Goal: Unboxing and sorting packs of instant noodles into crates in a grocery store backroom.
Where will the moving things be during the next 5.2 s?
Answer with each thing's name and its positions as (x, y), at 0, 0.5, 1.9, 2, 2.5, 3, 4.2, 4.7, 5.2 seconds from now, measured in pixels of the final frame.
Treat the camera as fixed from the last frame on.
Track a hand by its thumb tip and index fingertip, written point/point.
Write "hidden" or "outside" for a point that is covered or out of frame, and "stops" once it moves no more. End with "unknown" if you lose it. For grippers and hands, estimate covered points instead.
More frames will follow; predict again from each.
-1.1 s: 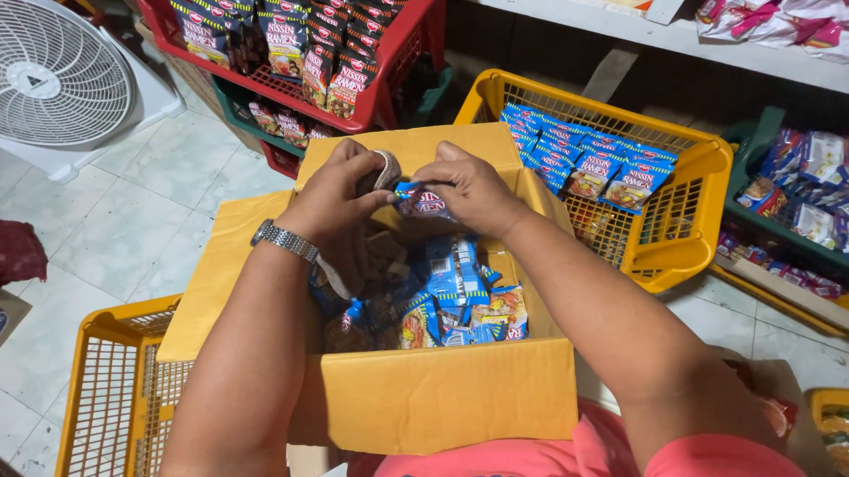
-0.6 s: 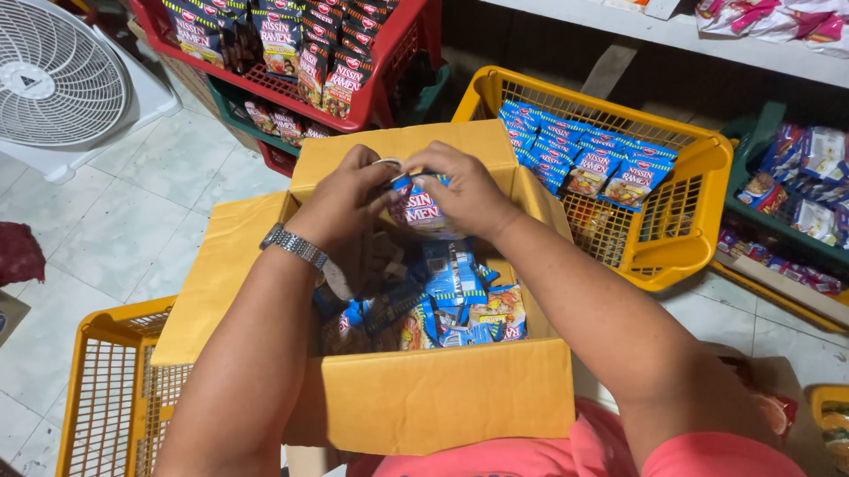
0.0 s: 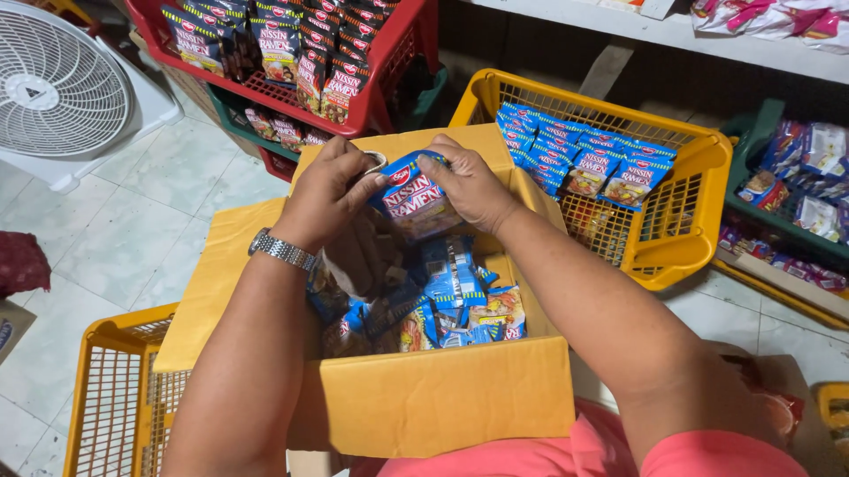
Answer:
blue Nissin Ramen pack: (417, 197) (394, 209) (609, 177) (598, 175) (586, 158) (580, 159) hidden hidden hidden
blue Nissin Ramen pack: (451, 270) (451, 270) (451, 270) (451, 270) (451, 270) (451, 270) (451, 270) (451, 270) (416, 239)
brown cloth rag: (356, 252) (349, 244) (383, 197) (381, 200) (386, 201) (387, 205) (362, 189) (360, 246) (349, 227)
left hand: (381, 181)/(376, 168) (368, 172)/(360, 171) (429, 241)/(434, 235) (426, 246)/(431, 244) (434, 249)/(444, 241) (433, 250)/(444, 243) (447, 212)/(446, 207) (373, 172)/(373, 158) (348, 151)/(348, 147)
right hand: (418, 166)/(413, 174) (416, 223)/(404, 195) (607, 186)/(614, 180) (598, 185)/(605, 178) (584, 168)/(593, 158) (585, 164)/(600, 150) (457, 62)/(451, 42) (347, 158)/(343, 151) (452, 266)/(415, 250)

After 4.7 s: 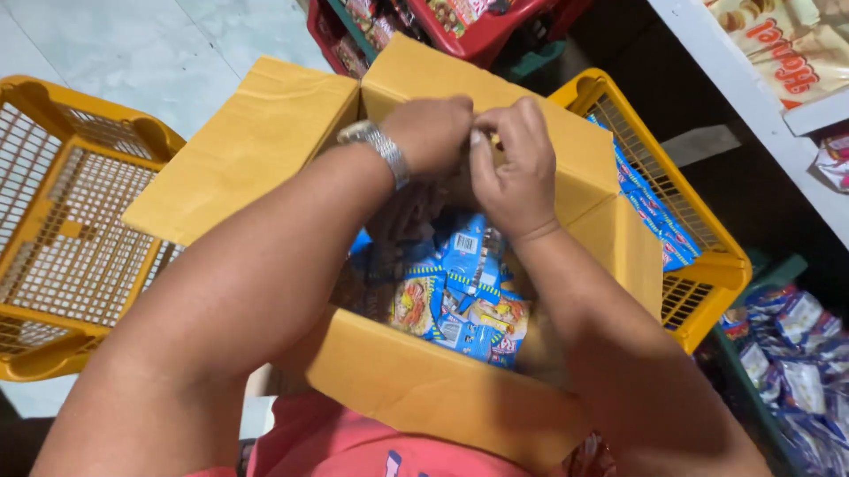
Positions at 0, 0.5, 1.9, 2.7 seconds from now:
blue Nissin Ramen pack: (472, 252) (471, 244) (519, 153) (511, 168)
brown cloth rag: (409, 219) (410, 192) (419, 211) (418, 207)
left hand: (474, 154)/(483, 138) (466, 115)/(467, 109) (498, 174)/(501, 134) (509, 135)/(508, 120)
right hand: (478, 134)/(481, 125) (477, 288)/(446, 246) (578, 133)/(571, 122) (566, 119)/(570, 102)

